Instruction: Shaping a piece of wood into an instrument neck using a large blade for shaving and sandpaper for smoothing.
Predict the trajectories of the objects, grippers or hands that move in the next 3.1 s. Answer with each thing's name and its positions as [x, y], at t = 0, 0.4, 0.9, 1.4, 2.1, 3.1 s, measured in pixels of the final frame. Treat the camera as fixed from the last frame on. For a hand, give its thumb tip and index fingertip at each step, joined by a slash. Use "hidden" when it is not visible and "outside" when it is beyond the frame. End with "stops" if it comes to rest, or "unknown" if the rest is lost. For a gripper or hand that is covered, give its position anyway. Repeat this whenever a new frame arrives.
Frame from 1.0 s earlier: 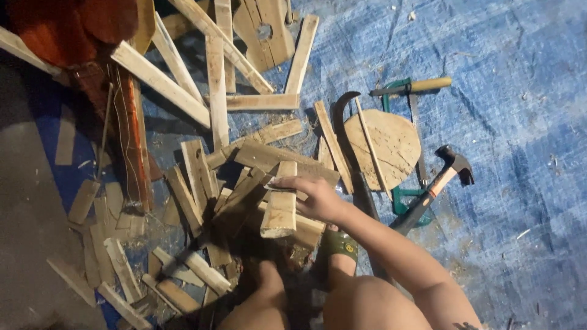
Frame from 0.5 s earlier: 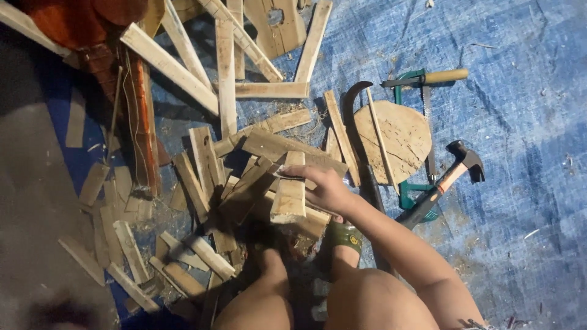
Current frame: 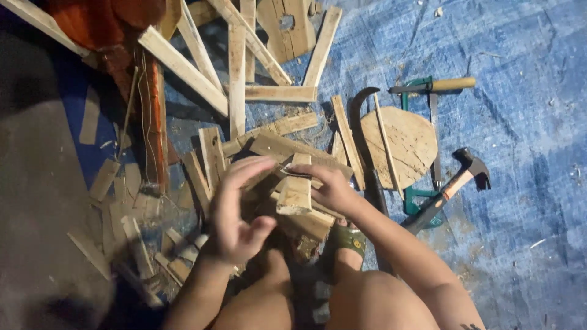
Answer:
pale wooden neck piece: [296, 185] [301, 182] [288, 171] [279, 169] [286, 164] [237, 178]
small piece of sandpaper: [291, 171] [299, 166] [309, 160] [301, 157] [311, 159] [347, 159]
left hand: [262, 222]/[261, 162] [325, 221]/[316, 170] [302, 185]/[291, 178] [285, 178]/[274, 176] [292, 183]/[279, 177] [179, 178]/[193, 179]
right hand: [302, 188]/[294, 169] [299, 186]/[300, 172] [308, 159]/[300, 147] [303, 155]/[295, 151] [318, 153]/[315, 151] [353, 147]/[349, 142]

